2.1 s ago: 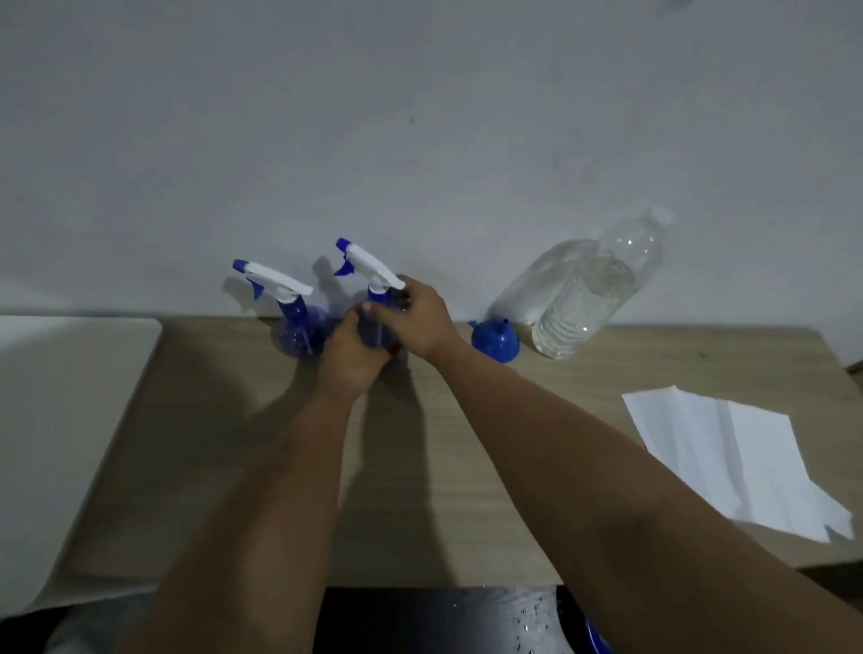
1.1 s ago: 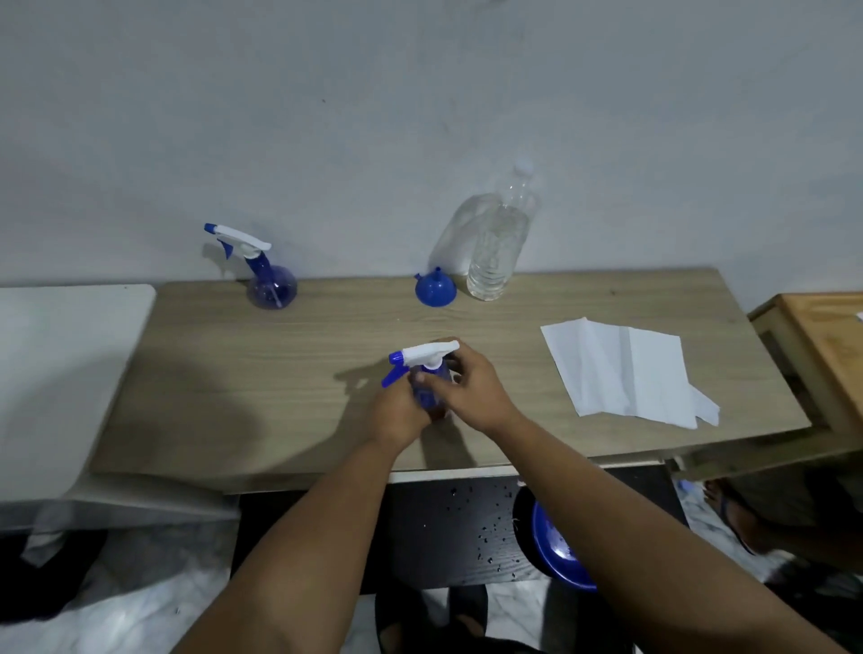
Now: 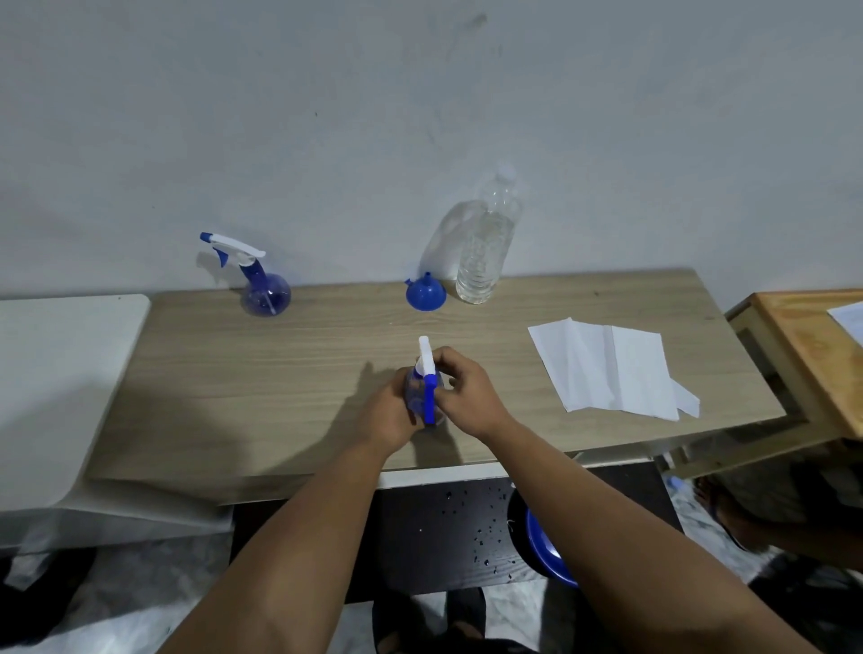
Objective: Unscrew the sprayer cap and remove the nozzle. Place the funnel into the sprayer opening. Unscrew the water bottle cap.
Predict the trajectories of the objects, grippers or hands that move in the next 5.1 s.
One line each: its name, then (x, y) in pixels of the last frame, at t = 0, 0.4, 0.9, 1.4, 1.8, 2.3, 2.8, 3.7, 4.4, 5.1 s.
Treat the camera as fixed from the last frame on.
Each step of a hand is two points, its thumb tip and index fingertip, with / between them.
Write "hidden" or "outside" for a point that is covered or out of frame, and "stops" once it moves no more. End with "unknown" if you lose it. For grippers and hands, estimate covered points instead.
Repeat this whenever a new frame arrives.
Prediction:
translucent blue spray bottle body: (418, 396) (427, 395) (425, 398) (424, 399) (411, 371) (392, 329) (394, 341) (431, 393) stops
white and blue trigger nozzle with tube: (427, 376) (464, 279) (483, 392) (478, 410) stops
blue plastic funnel: (425, 293) (425, 293) (425, 293) (425, 293) (425, 293) (412, 283) (426, 300) (435, 338) (466, 329) (466, 329)
large clear plastic water bottle: (488, 240) (488, 240) (488, 240) (488, 240) (488, 240) (488, 240) (488, 240) (488, 240) (488, 240) (498, 255)
small white bottle cap: (506, 173) (506, 173) (506, 173) (506, 173) (506, 173) (506, 173) (506, 173) (506, 173) (506, 173) (527, 186)
left hand: (419, 417)/(419, 383) (443, 427)/(431, 389) (437, 429)/(427, 392) (442, 425)/(430, 393) (428, 395)/(414, 359) (404, 340)/(394, 310) (409, 356)/(396, 321) (441, 404)/(437, 378) (402, 387)/(392, 358) (535, 240)/(510, 199)
right hand: (419, 383)/(420, 371) (449, 298)/(449, 282) (499, 407)/(502, 410) (494, 417)/(499, 398) (457, 326)/(467, 306) (406, 306)/(419, 281) (416, 307)/(431, 285) (422, 373)/(448, 317) (494, 260)/(501, 247) (511, 185)/(516, 194)

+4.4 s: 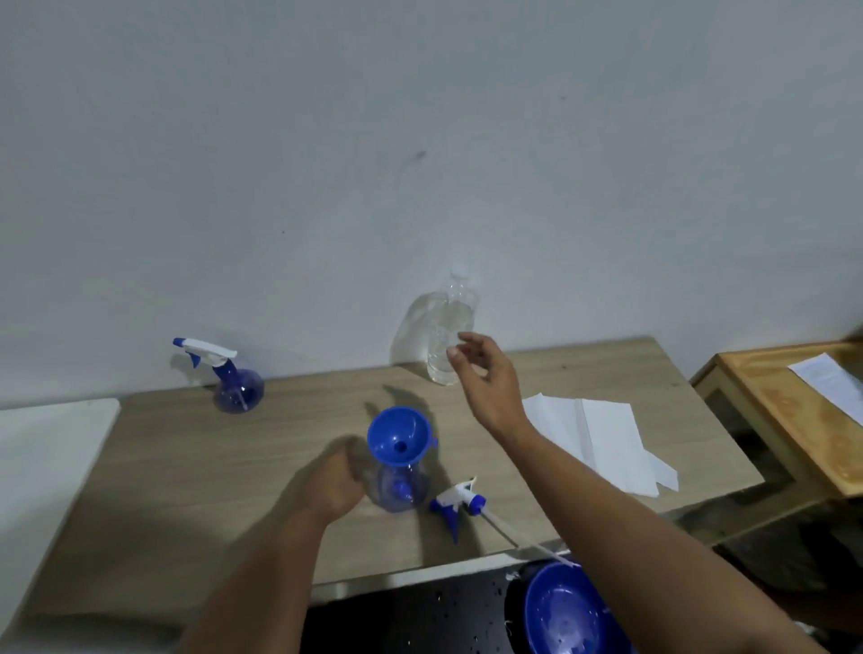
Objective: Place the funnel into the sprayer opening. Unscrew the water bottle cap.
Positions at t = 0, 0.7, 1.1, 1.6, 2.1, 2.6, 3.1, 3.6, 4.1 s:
large clear plastic water bottle: (450, 330) (462, 340) (482, 381) (488, 405) (489, 405) (490, 403) (489, 396) stops
small white bottle cap: (460, 279) (477, 282) (501, 319) (512, 348) (516, 347) (517, 347) (545, 318) (542, 480) (534, 495)
left hand: (372, 481)/(363, 449) (491, 327)/(467, 290) (510, 365)/(491, 337) (521, 392)/(500, 364) (523, 390)/(499, 357) (523, 392)/(498, 359) (523, 387)/(499, 353) (518, 389)/(494, 360) (525, 391)/(501, 353)
right hand: (451, 352)/(457, 339) (463, 282)/(470, 287) (481, 317)/(489, 316) (489, 359)/(507, 349) (498, 362)/(504, 346) (496, 362)/(504, 346) (531, 327)/(525, 298) (534, 483)/(529, 479) (498, 435)/(536, 385)

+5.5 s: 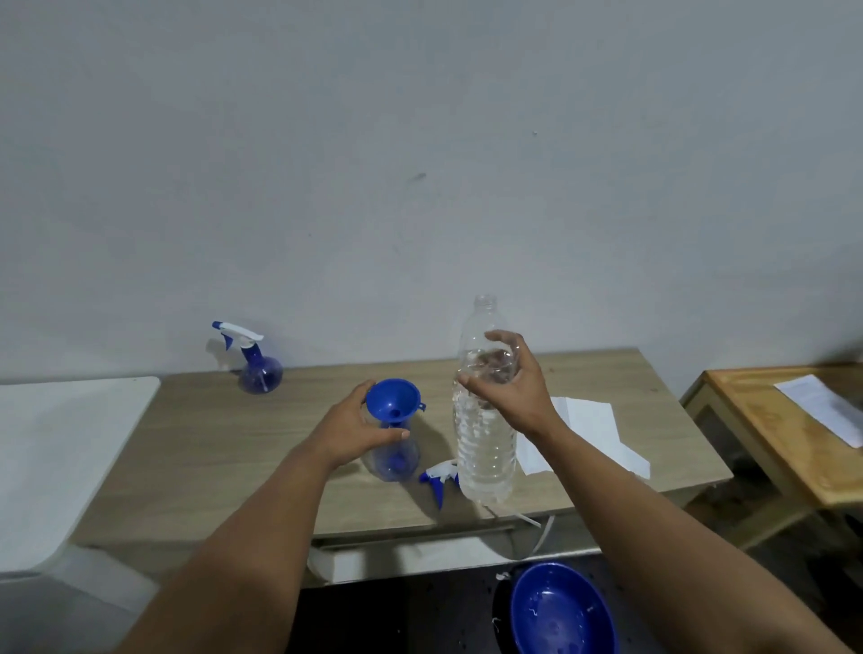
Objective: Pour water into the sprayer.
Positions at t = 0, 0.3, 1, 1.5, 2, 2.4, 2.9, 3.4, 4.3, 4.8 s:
large clear plastic water bottle: (485, 409) (475, 451) (487, 486) (497, 488) (497, 485) (497, 485) (497, 485) (501, 486) (504, 487) (491, 466)
right hand: (460, 379)/(484, 339) (441, 427)/(453, 384) (432, 459)/(440, 419) (439, 462)/(448, 423) (439, 457)/(445, 421) (438, 460)/(445, 422) (439, 461)/(446, 429) (441, 463)/(452, 434) (446, 462)/(459, 435) (448, 442)/(460, 399)

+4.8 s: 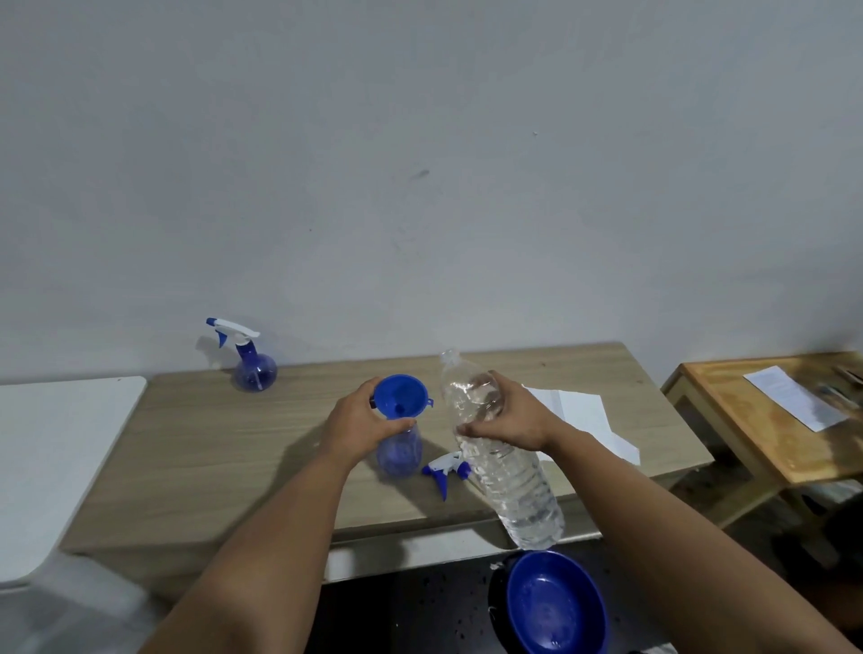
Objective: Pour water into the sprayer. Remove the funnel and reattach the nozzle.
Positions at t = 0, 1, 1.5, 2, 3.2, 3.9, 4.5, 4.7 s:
translucent blue spray bottle body: (398, 449) (402, 440) (401, 445) (399, 445) (399, 447) (388, 435) stops
blue plastic funnel: (401, 398) (400, 396) (400, 397) (399, 398) (385, 391) (413, 373) (415, 403) (415, 404)
large clear plastic water bottle: (502, 456) (480, 365) stops
left hand: (416, 426)/(395, 387) (416, 422)/(392, 382) (419, 427)/(390, 384) (408, 440)/(388, 400) (408, 444)/(389, 429) (394, 447)/(392, 411) stops
right hand: (461, 434)/(470, 391) (457, 352)/(495, 328) (453, 371)/(496, 338) (486, 379)/(496, 366) (388, 419)/(391, 377) (401, 399)/(432, 379) (418, 430)/(429, 419) (451, 446)/(457, 447)

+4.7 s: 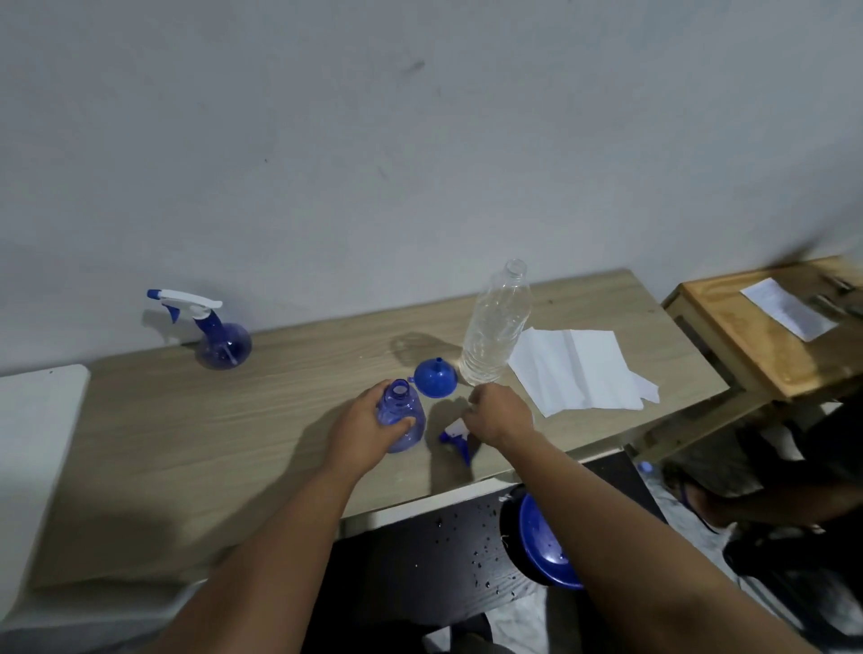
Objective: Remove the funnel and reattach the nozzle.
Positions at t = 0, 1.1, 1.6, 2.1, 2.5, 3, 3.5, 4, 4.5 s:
translucent blue spray bottle body: (401, 415) (403, 431) (402, 432) (402, 434) (403, 437) stops
white and blue trigger nozzle with tube: (457, 433) (412, 257) (392, 370) (395, 383) (390, 388) (386, 385) (400, 382) (408, 384) (408, 385)
left hand: (410, 425)/(403, 389) (412, 438)/(408, 405) (411, 439)/(406, 403) (411, 440)/(406, 405) (413, 442)/(405, 408) (408, 440)/(407, 413) stops
right hand: (471, 412)/(476, 410) (416, 296)/(418, 290) (404, 402)/(404, 396) (399, 413)/(400, 403) (406, 414)/(412, 410) (395, 421)/(403, 397) (394, 418)/(404, 405) (402, 420)/(413, 401) (398, 424)/(414, 410)

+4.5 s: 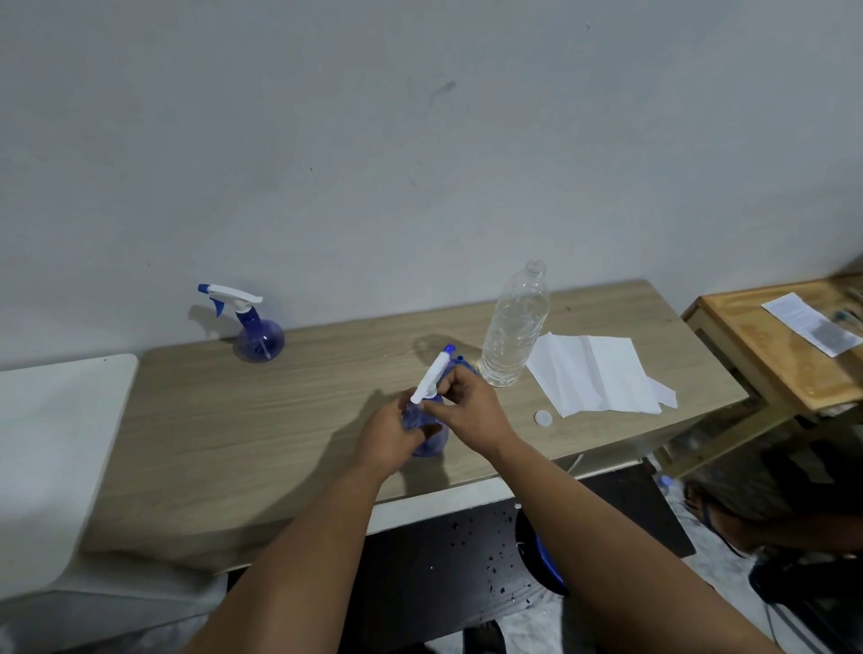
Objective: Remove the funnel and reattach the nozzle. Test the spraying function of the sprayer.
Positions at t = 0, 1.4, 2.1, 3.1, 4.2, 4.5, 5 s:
translucent blue spray bottle body: (426, 430) (472, 474) (499, 540) (482, 509) (491, 516) (483, 513) (492, 513)
white and blue trigger nozzle with tube: (433, 375) (445, 404) (409, 461) (417, 450) (403, 451) stops
left hand: (428, 431)/(429, 401) (443, 506)/(400, 470) (371, 523)/(320, 500) (372, 508)/(324, 486) (359, 497)/(313, 476) stops
right hand: (423, 411)/(438, 398) (444, 426)/(421, 406) (406, 481)/(432, 484) (424, 469)/(405, 473) (397, 475)/(419, 473) (389, 463)/(415, 470) (385, 479)/(414, 471)

